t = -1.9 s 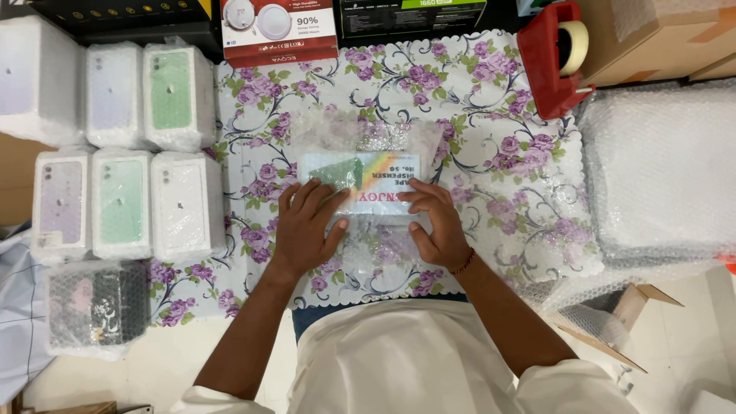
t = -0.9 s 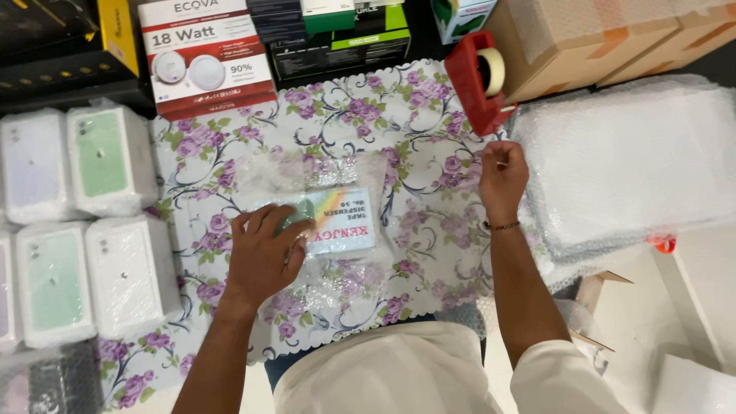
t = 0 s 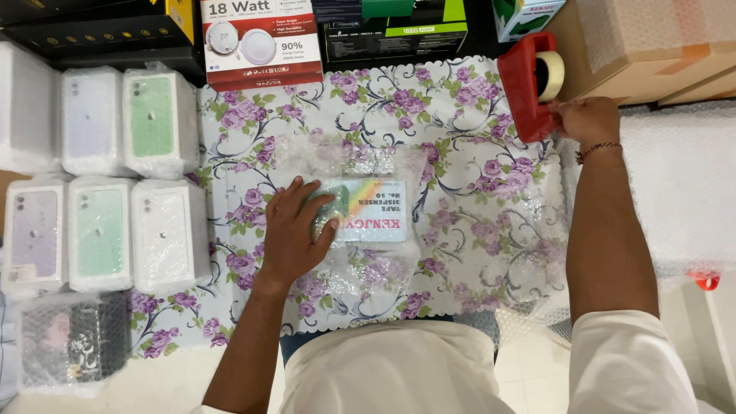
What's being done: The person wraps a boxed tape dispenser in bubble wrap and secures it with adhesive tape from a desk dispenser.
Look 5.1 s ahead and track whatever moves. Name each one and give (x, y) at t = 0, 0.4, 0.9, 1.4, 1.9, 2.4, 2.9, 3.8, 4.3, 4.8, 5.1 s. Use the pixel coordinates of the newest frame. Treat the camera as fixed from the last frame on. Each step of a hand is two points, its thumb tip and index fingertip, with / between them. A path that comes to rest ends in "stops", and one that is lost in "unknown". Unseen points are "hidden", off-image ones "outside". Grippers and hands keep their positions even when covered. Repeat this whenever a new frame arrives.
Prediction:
clear bubble wrap sheet: (350, 220) (350, 220) (346, 222) (345, 224) (349, 236) (349, 231) (350, 228) (358, 226) (360, 225) (351, 226) (352, 233)
left hand: (333, 220)/(331, 198) (312, 210)/(308, 190) (390, 225)/(382, 203) (293, 173)/(268, 153) (314, 188)/(309, 178) (336, 186)/(307, 163) (396, 216)/(393, 190) (396, 248)/(398, 224) (406, 251)/(403, 209) (400, 258)/(413, 197) (385, 246)/(400, 195)
right hand: (550, 102)/(554, 111) (562, 99)/(583, 96) (407, 203)/(407, 201) (405, 170)/(419, 167) (392, 170)/(386, 179) (414, 165)/(411, 160) (412, 189)/(428, 178) (447, 198)/(454, 210) (436, 199)/(441, 204) (386, 223)/(389, 228) (392, 228)/(407, 212)

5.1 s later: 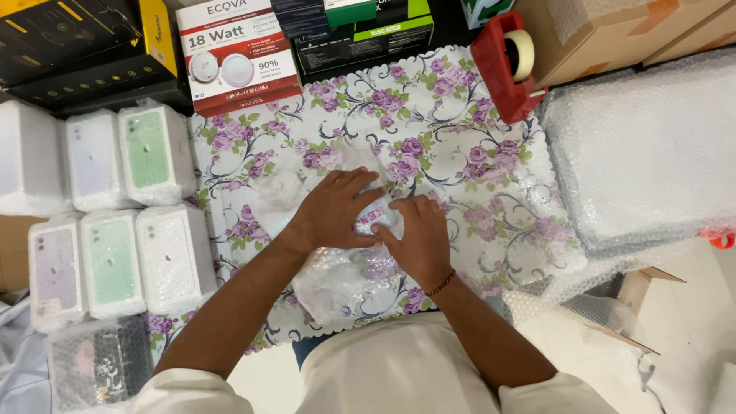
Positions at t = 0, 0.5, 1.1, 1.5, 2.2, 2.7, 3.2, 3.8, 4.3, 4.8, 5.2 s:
Kenjoy tape dispenser box: (336, 221) (403, 227) (406, 227) (406, 231) (406, 229) (407, 228) (407, 229) (405, 228) (404, 227) (400, 230) (398, 229)
clear bubble wrap sheet: (338, 235) (399, 237) (405, 235) (404, 238) (405, 236) (406, 235) (405, 236) (405, 236) (400, 238) stops
left hand: (376, 244)/(384, 192) (377, 218)/(367, 183) (377, 218)/(372, 192) (379, 218)/(372, 192) (379, 218)/(371, 191) (378, 217)/(372, 189) (379, 216)/(372, 190) (379, 217)/(373, 190) (380, 215)/(374, 191) (380, 215)/(364, 203) (378, 217)/(364, 202)
right hand: (380, 225)/(392, 208) (390, 169)/(387, 169) (530, 98)/(533, 99) (531, 86)/(532, 89) (530, 82)/(531, 89) (530, 89)/(539, 95) (532, 89)/(526, 102) (529, 104)/(526, 112) (387, 182)/(388, 175) (382, 189)/(377, 164) (379, 186)/(377, 181)

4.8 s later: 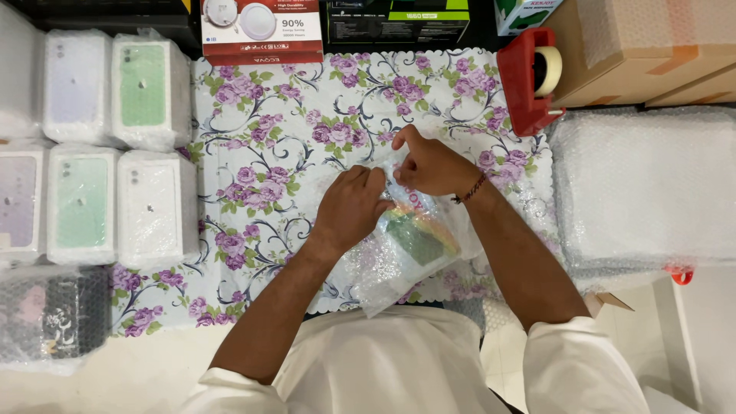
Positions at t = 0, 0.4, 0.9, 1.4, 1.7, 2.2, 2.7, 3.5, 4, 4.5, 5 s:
Kenjoy tape dispenser box: (412, 221) (411, 220) (412, 222) (412, 223) (411, 221) (404, 208) (406, 208) (384, 216) (370, 203) stops
clear bubble wrap sheet: (406, 230) (406, 230) (405, 230) (405, 231) (406, 229) (400, 222) (403, 221) (389, 228) (371, 204) stops
left hand: (390, 203)/(377, 188) (389, 204)/(379, 186) (388, 203)/(381, 182) (386, 204)/(384, 178) (386, 204)/(384, 176) (377, 200)/(374, 181) (344, 183)/(358, 161) (277, 301)/(302, 193) (334, 238)/(318, 184) (334, 238)/(326, 215) (323, 236)/(322, 216)
right hand: (399, 177)/(397, 151) (400, 172)/(396, 167) (396, 179)/(399, 178) (396, 177)/(396, 175) (391, 177)/(389, 143) (409, 215)/(412, 210) (415, 280)/(412, 261) (431, 232)/(445, 195) (418, 231)/(432, 169) (423, 250)/(412, 186) (434, 229)/(430, 216)

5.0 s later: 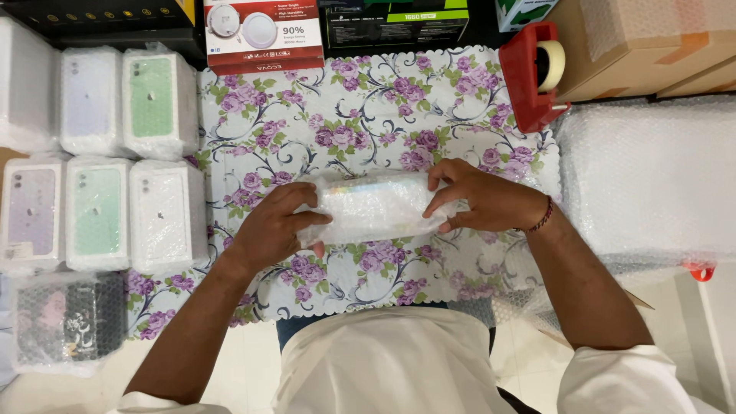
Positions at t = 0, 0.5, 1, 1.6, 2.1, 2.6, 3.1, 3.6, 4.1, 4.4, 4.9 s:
clear bubble wrap sheet: (377, 207) (375, 207) (375, 201) (369, 198) (368, 202) (370, 202) stops
left hand: (327, 240)/(326, 221) (307, 194)/(318, 186) (302, 180)/(317, 174) (431, 194)/(430, 160) (427, 182)/(427, 166) (421, 177)/(422, 168) (422, 174)/(423, 166) stops
right hand: (437, 231)/(433, 218) (446, 175)/(430, 180) (445, 161)/(431, 155) (453, 156)/(440, 150) (448, 165)/(439, 164) (573, 103)/(571, 111) (555, 99)/(555, 103) (554, 96)/(555, 102) (560, 108)/(573, 114) (559, 107)/(569, 114) (564, 105)/(549, 123)

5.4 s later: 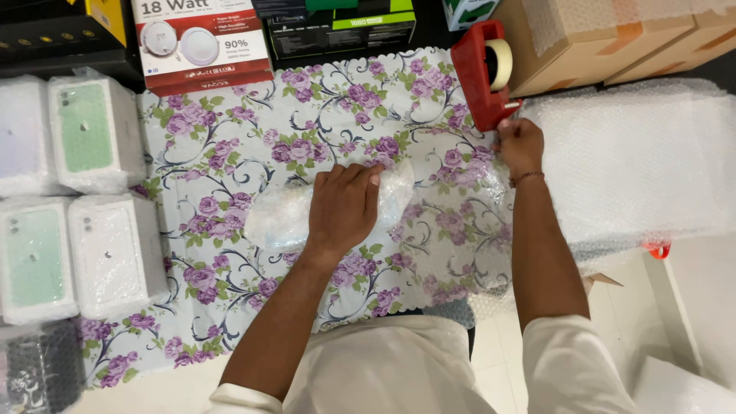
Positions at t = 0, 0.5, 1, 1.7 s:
Kenjoy tape dispenser box: (329, 209) (331, 221) (331, 230) (329, 230)
clear bubble wrap sheet: (329, 209) (331, 221) (331, 230) (329, 230)
left hand: (375, 178)/(380, 170) (382, 196)/(349, 150) (387, 209)/(342, 165) (378, 205)/(345, 160)
right hand: (503, 119)/(500, 128) (386, 184)/(385, 179) (377, 196)/(383, 196) (388, 195)/(392, 183)

